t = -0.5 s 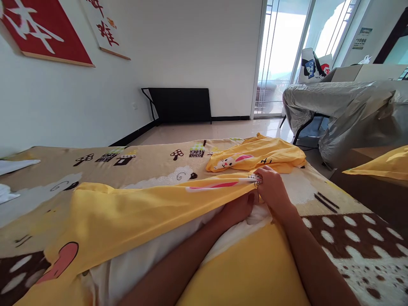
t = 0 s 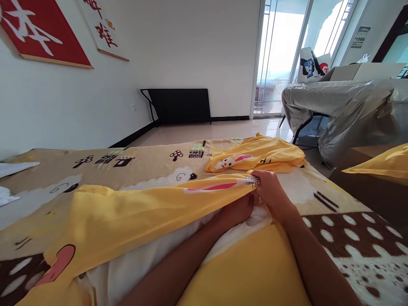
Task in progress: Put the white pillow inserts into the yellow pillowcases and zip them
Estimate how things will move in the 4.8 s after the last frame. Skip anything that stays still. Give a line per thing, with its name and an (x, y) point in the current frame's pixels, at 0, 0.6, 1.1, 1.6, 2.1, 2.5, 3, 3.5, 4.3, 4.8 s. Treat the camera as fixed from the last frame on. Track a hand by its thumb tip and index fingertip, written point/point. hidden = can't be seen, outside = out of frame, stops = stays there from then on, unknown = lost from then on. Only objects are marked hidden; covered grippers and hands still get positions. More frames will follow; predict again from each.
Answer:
left hand: (254, 194)/(259, 190) (253, 193)/(258, 187) (255, 195)/(261, 188) (254, 205)/(260, 203) (258, 204)/(260, 199) (256, 208)/(264, 203) (254, 196)/(262, 188) (252, 191)/(250, 178) (254, 187)/(253, 180) (253, 187)/(253, 182)

